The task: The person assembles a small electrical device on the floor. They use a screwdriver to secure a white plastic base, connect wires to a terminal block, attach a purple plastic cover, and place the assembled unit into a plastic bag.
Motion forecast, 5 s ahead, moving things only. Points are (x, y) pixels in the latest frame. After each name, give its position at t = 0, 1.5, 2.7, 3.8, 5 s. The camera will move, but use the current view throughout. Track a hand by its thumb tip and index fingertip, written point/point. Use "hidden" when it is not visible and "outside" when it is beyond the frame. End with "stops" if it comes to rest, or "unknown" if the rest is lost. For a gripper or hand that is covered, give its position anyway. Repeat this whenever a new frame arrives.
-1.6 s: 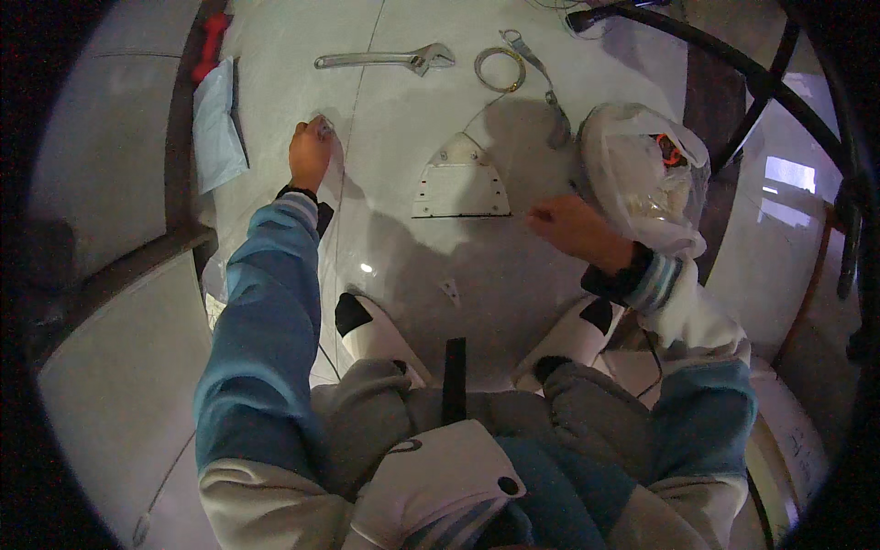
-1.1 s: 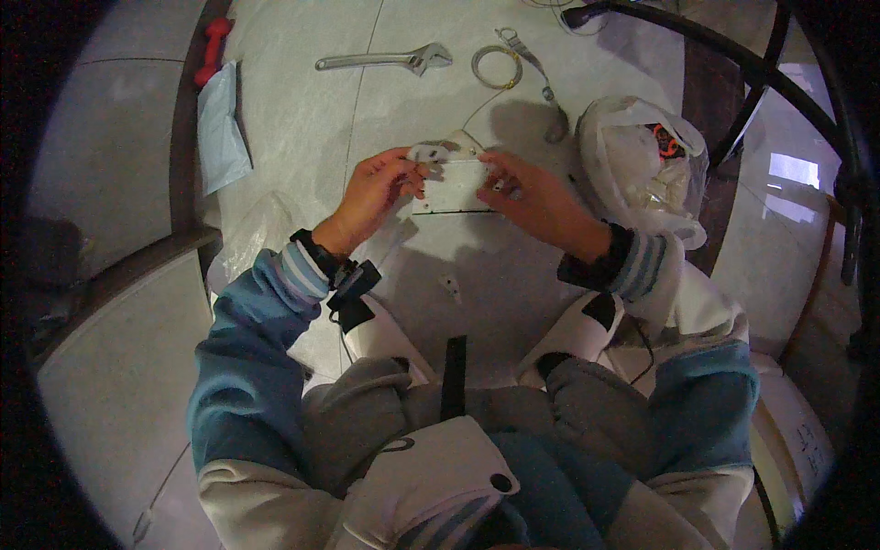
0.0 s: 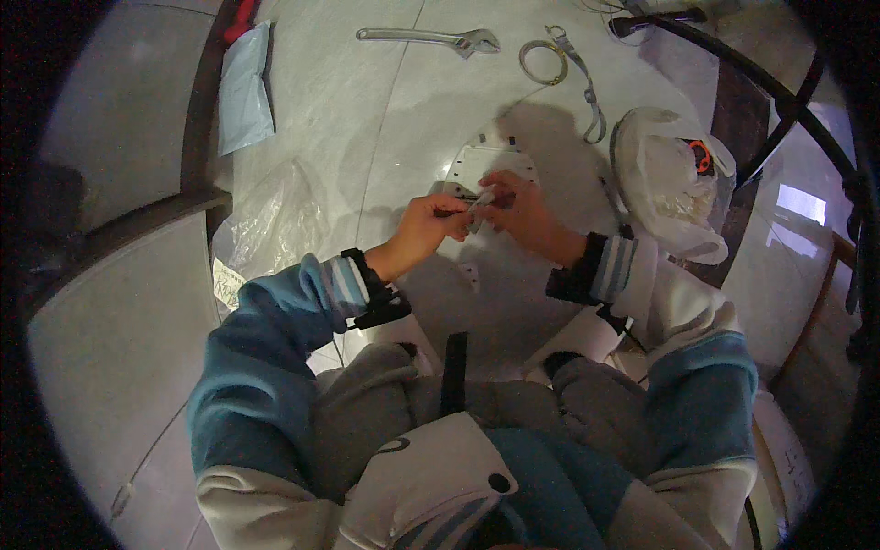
small white plastic piece: (478, 203) (521, 180) (524, 193) (520, 167) (525, 166)
left hand: (468, 218)/(471, 215) (519, 181)/(509, 183) (510, 210)/(518, 199) (521, 172)/(510, 173) (523, 174)/(514, 168)
right hand: (479, 207)/(482, 193) (529, 181)/(537, 179) (531, 200)/(534, 194) (522, 184)/(533, 195) (532, 188)/(538, 193)

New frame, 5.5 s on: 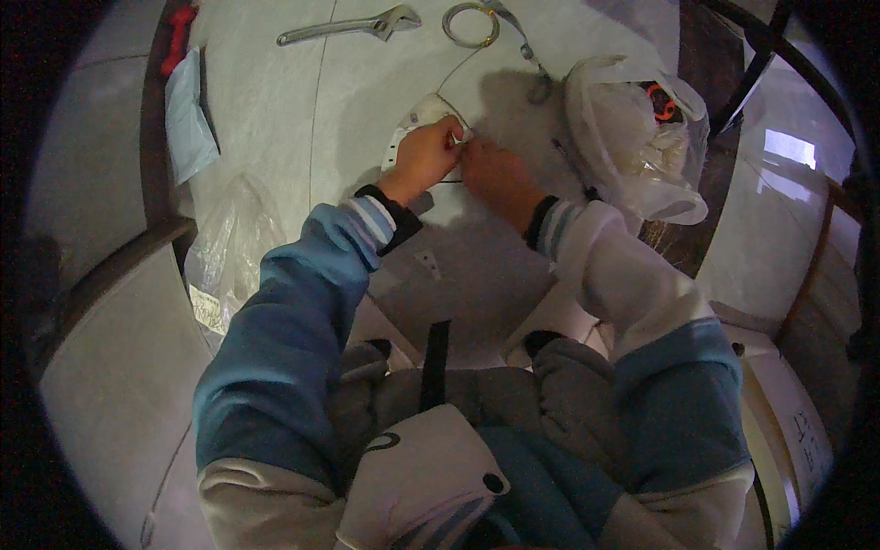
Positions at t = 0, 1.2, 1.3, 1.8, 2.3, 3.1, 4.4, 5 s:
small white plastic piece: (459, 139) (463, 139) (464, 139) (470, 142) (476, 145) (471, 134) (473, 137) hidden
right hand: (474, 164)/(474, 157) (482, 155)/(490, 159) (479, 158)/(486, 161) (468, 146)/(471, 152) (494, 160)/(501, 152) (476, 153)/(479, 147) stops

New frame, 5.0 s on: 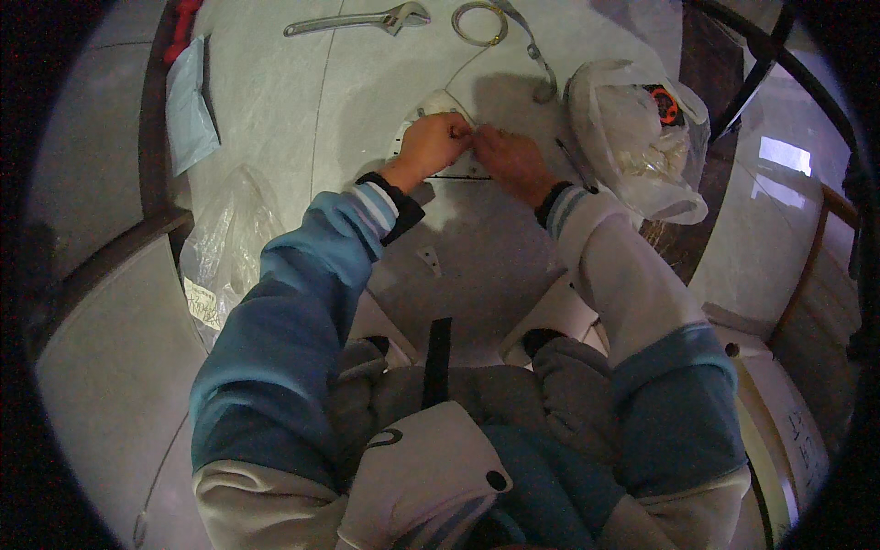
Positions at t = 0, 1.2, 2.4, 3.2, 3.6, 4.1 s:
white triangular base plate: (436, 109) (436, 109) (436, 109) (436, 109) (452, 164) (442, 168)
small white plastic piece: hidden (474, 129) hidden (462, 115) (456, 113) hidden
left hand: (469, 140)/(463, 138) (468, 140)/(462, 137) (467, 129)/(464, 119) (472, 128)/(463, 114) (468, 125)/(459, 113) (462, 123)/(451, 111)
right hand: (483, 149)/(482, 141) (477, 140)/(483, 141) (478, 148)/(480, 144) (484, 149)/(494, 146) (479, 138)/(483, 140) (460, 140)/(465, 135)

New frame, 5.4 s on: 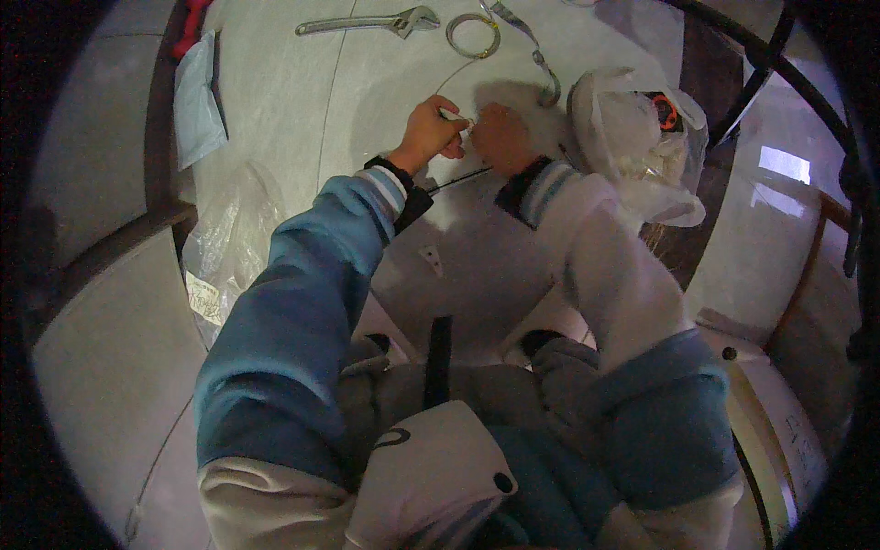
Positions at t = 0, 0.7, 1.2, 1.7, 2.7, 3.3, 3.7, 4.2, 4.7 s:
white triangular base plate: (458, 162) (411, 146) stops
small white plastic piece: (452, 117) (335, 236) hidden hidden hidden hidden hidden hidden hidden
small white triangular plastic piece: (432, 258) (432, 258) (416, 237) (399, 213) (402, 173) (400, 171) (395, 167) (406, 160) (406, 163)
left hand: (468, 121)/(457, 115) (341, 241)/(339, 233) (393, 252)/(401, 233) (396, 225)/(400, 209) (406, 184)/(406, 183) (410, 177)/(404, 182) (407, 175)/(405, 175) (400, 166)/(404, 162) (399, 163)/(405, 164)
right hand: (473, 131)/(483, 130) (450, 253)/(449, 237) (434, 254)/(434, 247) (423, 212)/(422, 219) (417, 181)/(427, 185) (416, 178)/(426, 177) (419, 178)/(419, 175) (419, 172)/(425, 163) (410, 171)/(419, 166)

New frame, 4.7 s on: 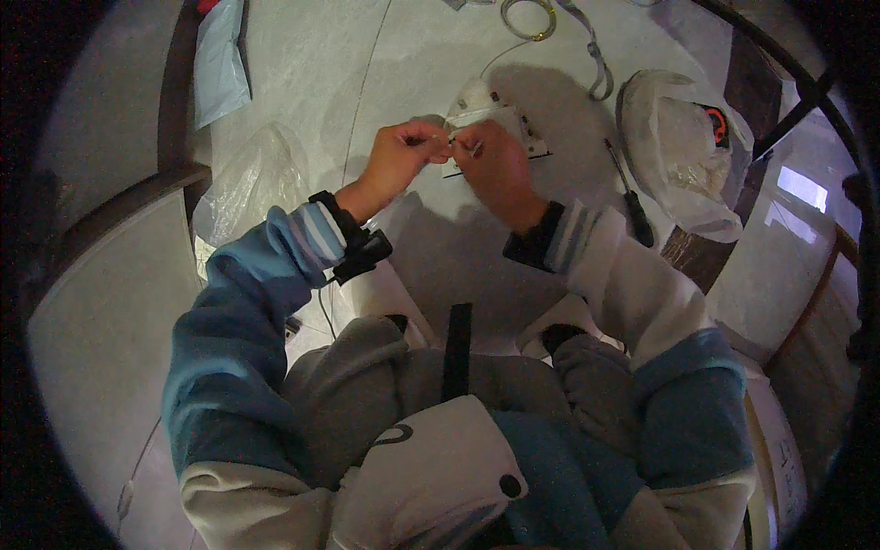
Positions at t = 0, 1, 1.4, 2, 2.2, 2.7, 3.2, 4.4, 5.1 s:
small white triangular plastic piece: (450, 139) hidden hidden (447, 140) (450, 139) (450, 122) (452, 121) (448, 149) (447, 143)
right hand: (452, 147)/(462, 144) (455, 154)/(454, 142) (461, 152)/(455, 137) (459, 140)/(459, 143) (459, 137)/(460, 137) (460, 135)/(467, 128) (471, 148)/(459, 130) (463, 158)/(472, 152) (455, 151)/(468, 150)

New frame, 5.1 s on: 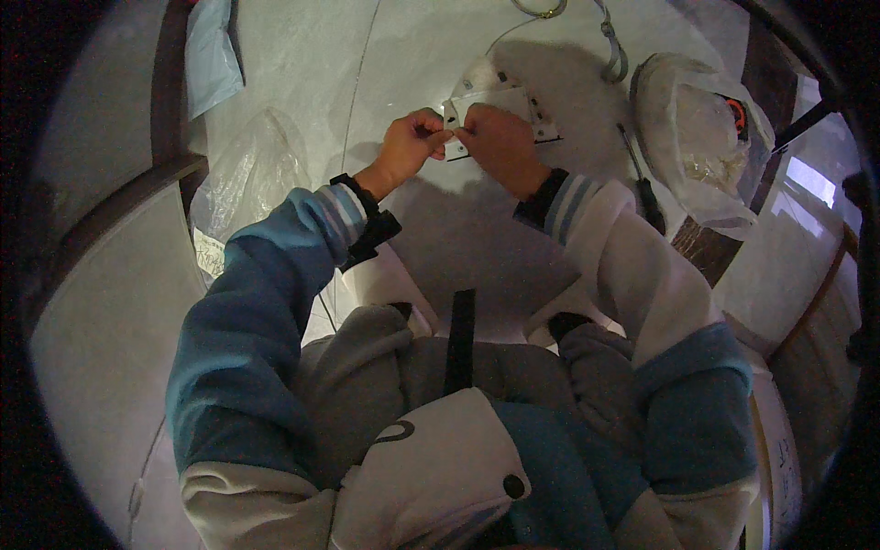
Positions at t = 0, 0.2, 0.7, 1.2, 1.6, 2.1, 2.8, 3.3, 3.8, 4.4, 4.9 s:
left hand: (449, 134)/(443, 135) (448, 135)/(442, 136) (449, 132)/(441, 132) (440, 133)/(439, 135) (438, 136)/(439, 135) (445, 145)/(447, 144) (449, 125)/(452, 115) (456, 127)/(458, 127) stops
right hand: (459, 134)/(473, 132) (459, 134)/(474, 131) (465, 141)/(467, 135) (450, 146)/(456, 137) (441, 145)/(450, 140) (448, 145)/(452, 142) (484, 116)/(488, 108) (464, 126)/(468, 118) (464, 118)/(471, 115) (470, 124)/(474, 119) (469, 132)/(472, 127)

